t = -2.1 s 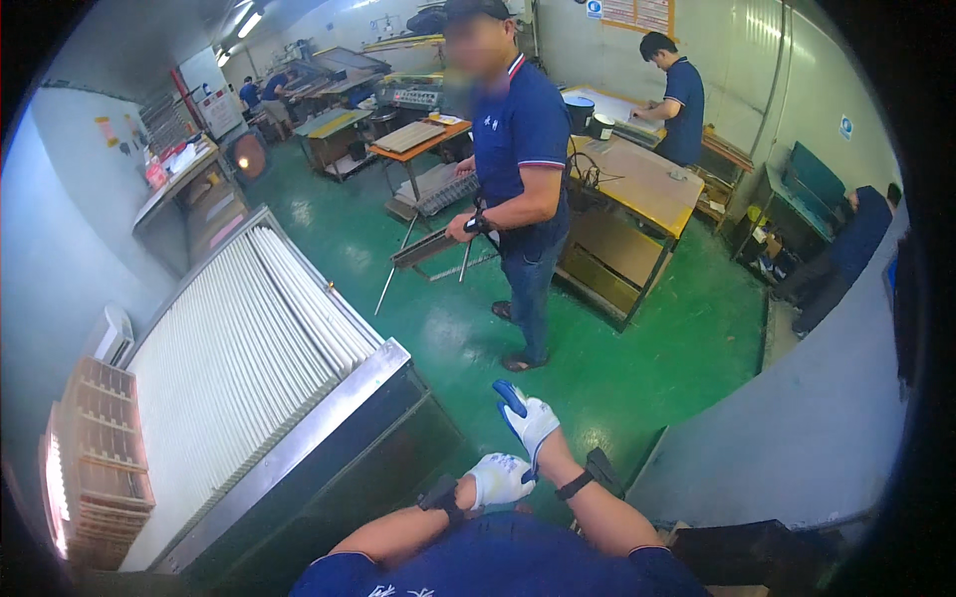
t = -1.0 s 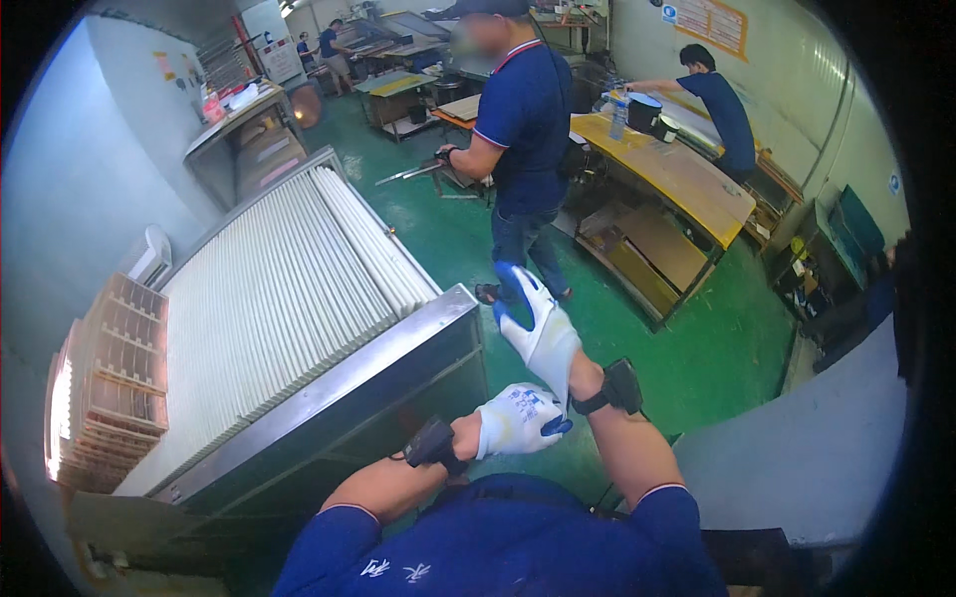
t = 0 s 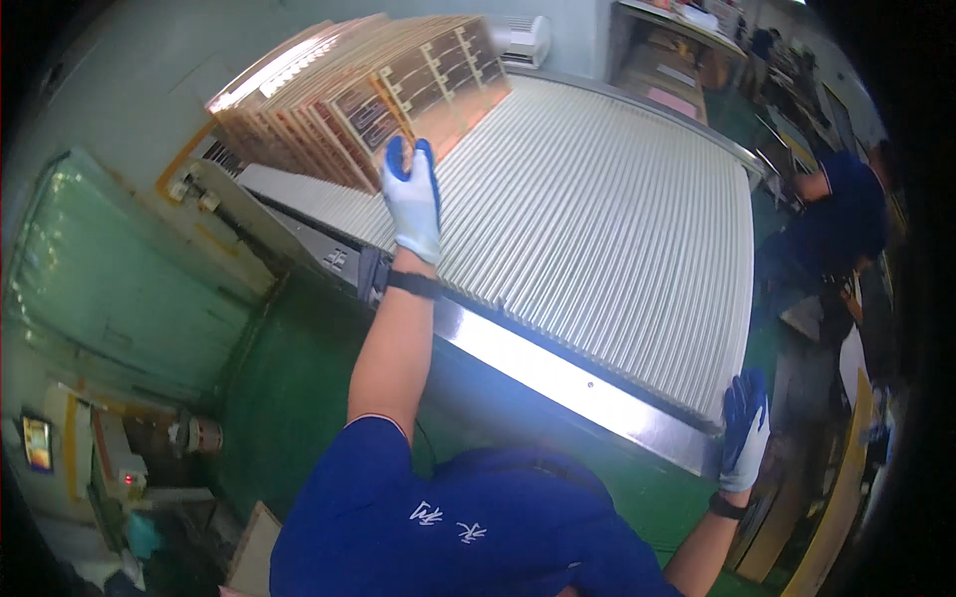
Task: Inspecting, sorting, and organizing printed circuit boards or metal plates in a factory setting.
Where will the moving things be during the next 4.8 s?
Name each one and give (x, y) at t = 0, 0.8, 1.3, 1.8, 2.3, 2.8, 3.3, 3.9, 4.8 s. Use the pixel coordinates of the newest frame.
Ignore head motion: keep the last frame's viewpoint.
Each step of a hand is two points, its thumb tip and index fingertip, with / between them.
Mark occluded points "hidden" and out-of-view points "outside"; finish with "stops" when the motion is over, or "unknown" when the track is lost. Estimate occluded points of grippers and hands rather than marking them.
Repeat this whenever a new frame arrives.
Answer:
stack of copper circuit boards: (439, 87) (438, 95) (454, 91) (448, 92) (467, 85) (472, 65) (592, 172) (597, 201) (611, 223)
left hand: (416, 150)/(402, 142) (375, 107)/(342, 103) (419, 75)/(385, 75) (403, 82)/(382, 73) (429, 67)/(410, 60) (431, 59)/(429, 65) (463, 126)/(469, 119) (318, 112)/(283, 138) (391, 70)/(386, 75)
right hand: (764, 399)/(759, 374) (771, 400)/(776, 385) (756, 402)/(765, 390) (753, 403)/(761, 392) (755, 399)/(762, 391) (756, 376)/(764, 373) (751, 203)/(756, 186) (750, 192)/(732, 190) (758, 200)/(731, 184)

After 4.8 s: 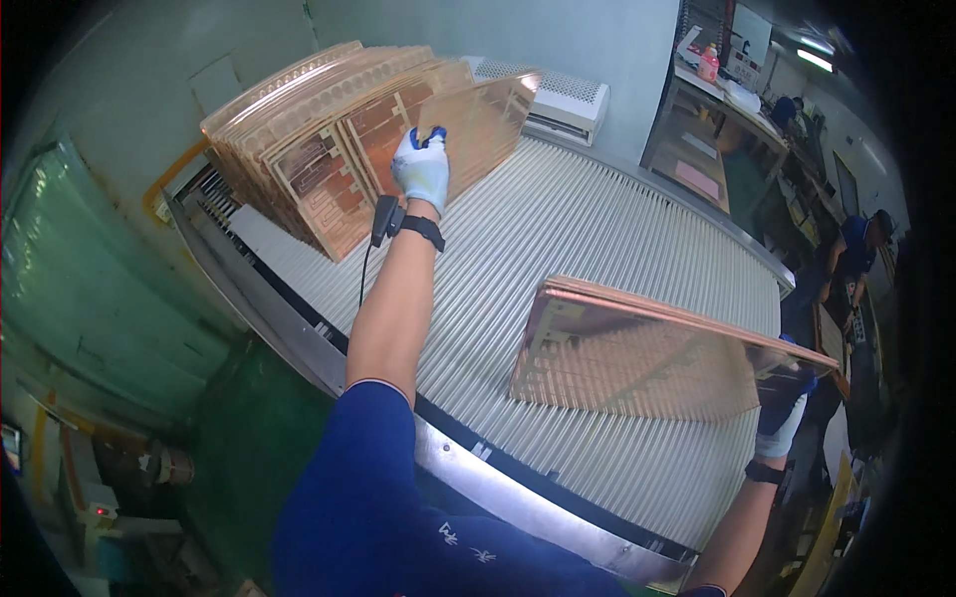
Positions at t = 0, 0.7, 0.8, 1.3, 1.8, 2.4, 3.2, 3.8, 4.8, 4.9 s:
stack of copper circuit boards: (657, 355) (653, 334) (654, 341) (662, 347) (663, 360) (627, 344) (672, 351) (683, 348) (728, 357) (732, 360)
left hand: (440, 132)/(431, 135) (339, 150)/(318, 163) (299, 148)/(260, 187) (373, 129)/(317, 143) (375, 136)/(349, 142) (373, 100)/(369, 115) (413, 316)/(450, 275) (505, 321)/(519, 301) (618, 345)/(630, 315) (638, 343)/(647, 311)
right hand: (810, 372)/(788, 347) (799, 366)/(788, 352) (798, 370)/(788, 356) (804, 375)/(794, 363) (807, 386)/(798, 365) (786, 378)/(780, 355) (780, 369)/(773, 355) (767, 379)/(763, 361) (727, 442)/(709, 431) (704, 448)/(684, 437)

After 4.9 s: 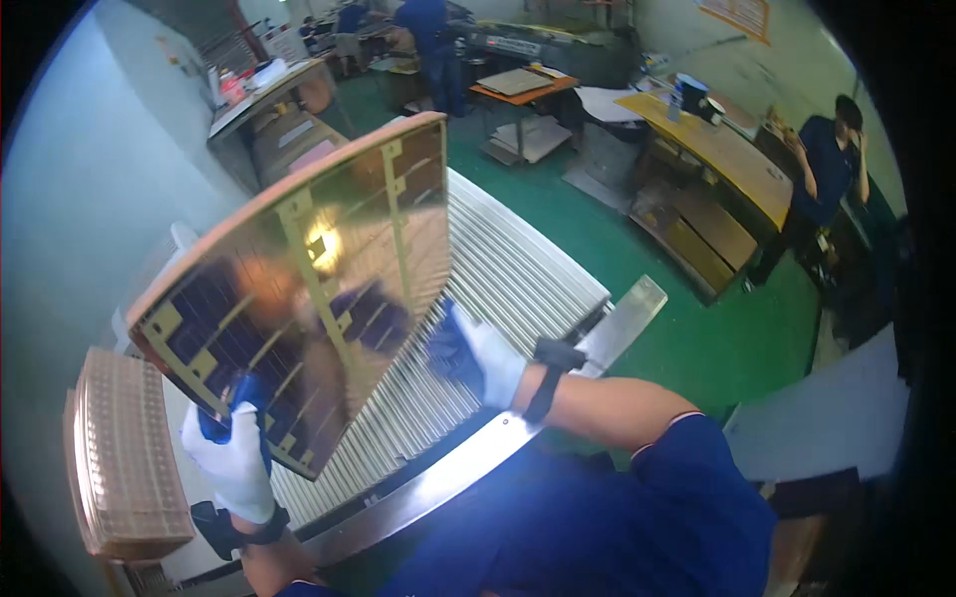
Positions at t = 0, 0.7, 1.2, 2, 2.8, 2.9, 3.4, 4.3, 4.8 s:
stack of copper circuit boards: (314, 291) (387, 226) (757, 233) (785, 291) hidden hidden hidden hidden hidden
left hand: (237, 398)/(228, 374) (256, 423)/(206, 399) (692, 179)/(702, 185) (767, 269)/(766, 273) (727, 275)/(737, 290) (688, 283)/(697, 280) (472, 530)/(469, 471) outside outside
right hand: (451, 305)/(435, 321) (503, 267)/(476, 278) (781, 307)/(776, 280) (824, 323)/(818, 313) (750, 296)/(724, 287) (744, 259)/(709, 253) (462, 455)/(438, 442) outside outside

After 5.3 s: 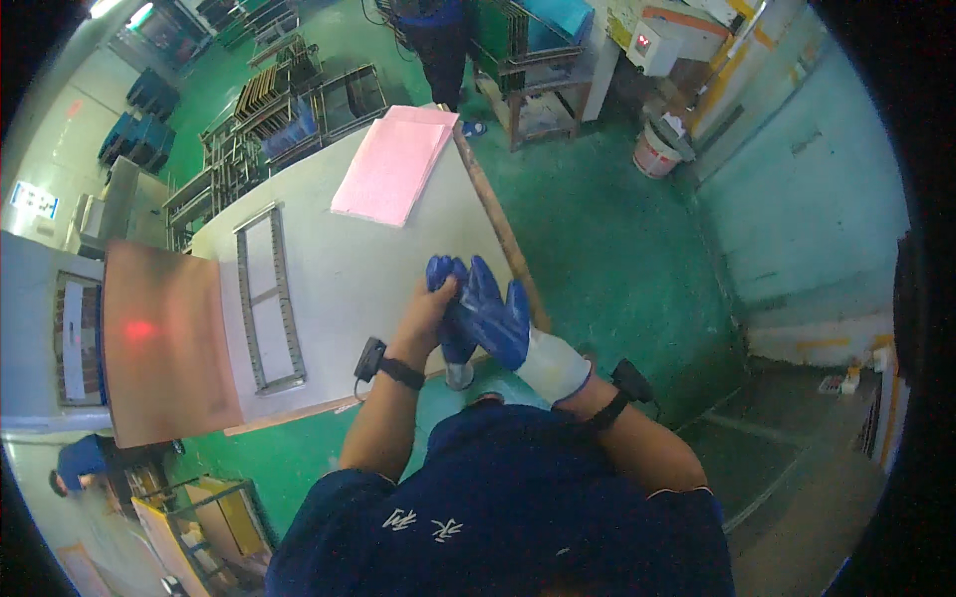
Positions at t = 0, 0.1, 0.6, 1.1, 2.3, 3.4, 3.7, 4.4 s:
stack of pink paper sheets: (394, 164) (394, 164) (394, 164) (404, 170) (464, 166) (396, 155) (393, 153) (513, 71)
pair of blue and white gloves: (463, 310) (482, 306) (425, 307) (417, 316) stops
left hand: (452, 273)/(460, 273) (467, 275)/(473, 275) (413, 272)/(395, 268) (380, 213)/(357, 228) (440, 196)/(417, 203) (376, 187)/(366, 186) (371, 175)/(359, 178) (499, 79)/(491, 84)
right hand: (502, 340)/(480, 309) (532, 346)/(511, 317) (678, 246)/(661, 243) (623, 174)/(617, 182) (486, 152)/(478, 161) (432, 140)/(425, 131) (426, 139)/(421, 132) (555, 54)/(543, 50)

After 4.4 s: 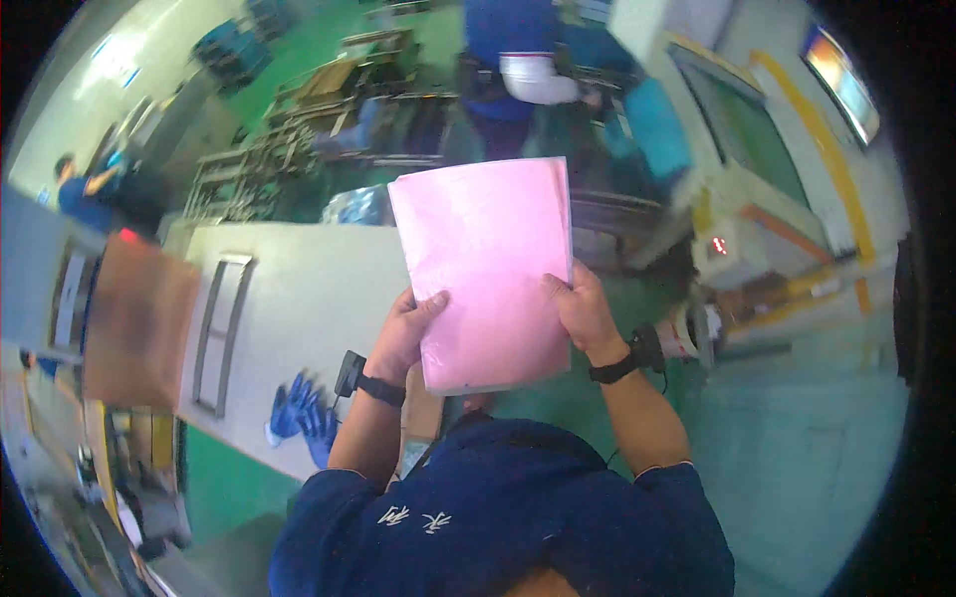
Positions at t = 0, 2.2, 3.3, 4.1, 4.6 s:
stack of pink paper sheets: (485, 272) (805, 470) (825, 507) (799, 554) (801, 571)
translucent green plastic curtain: hidden (861, 422) (872, 314) hidden hidden
left hand: (443, 295)/(447, 282) (815, 442)/(812, 436) (839, 375)/(847, 363) (888, 359)/(890, 348) (878, 385)/(878, 382)
right hand: (545, 278)/(539, 259) (791, 502)/(799, 494) (818, 528)/(820, 523) (786, 559)/(783, 562) (779, 563)/(775, 567)

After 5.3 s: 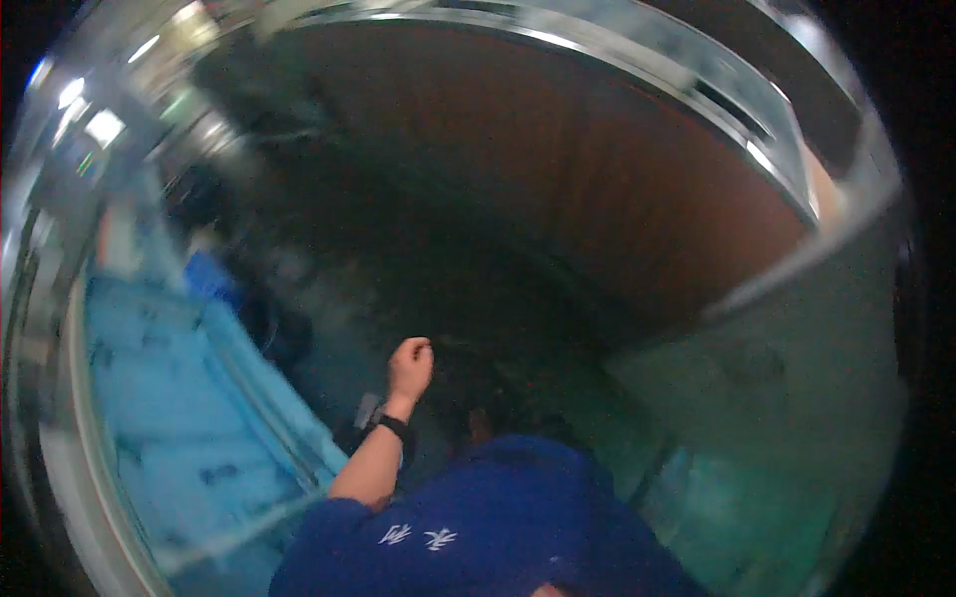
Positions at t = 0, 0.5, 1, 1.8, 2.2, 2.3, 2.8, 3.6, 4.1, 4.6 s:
stack of pink paper sheets: (721, 334) (550, 264) (538, 242) (356, 173) (225, 147) (221, 149) (186, 154) (184, 127) (180, 119) (190, 124)
gray door: (777, 373) (777, 373) (811, 427) (801, 466) hidden hidden hidden hidden hidden hidden
left hand: (432, 348)/(432, 342) (508, 288)/(511, 273) (509, 245)/(513, 238) (327, 200)/(329, 196) (229, 171)/(229, 172) (222, 173)/(220, 173) (189, 167)/(185, 170) (179, 136)/(176, 142) (166, 130)/(167, 131) (176, 139)/(174, 142)
right hand: (653, 506)/(651, 508) (595, 283)/(584, 283) (644, 378)/(657, 374) (588, 336)/(597, 346) (306, 143)/(299, 152) (283, 135)/(271, 145) (216, 134)/(212, 143) (202, 115)/(204, 117) (195, 110)/(194, 111) (200, 115)/(199, 117)

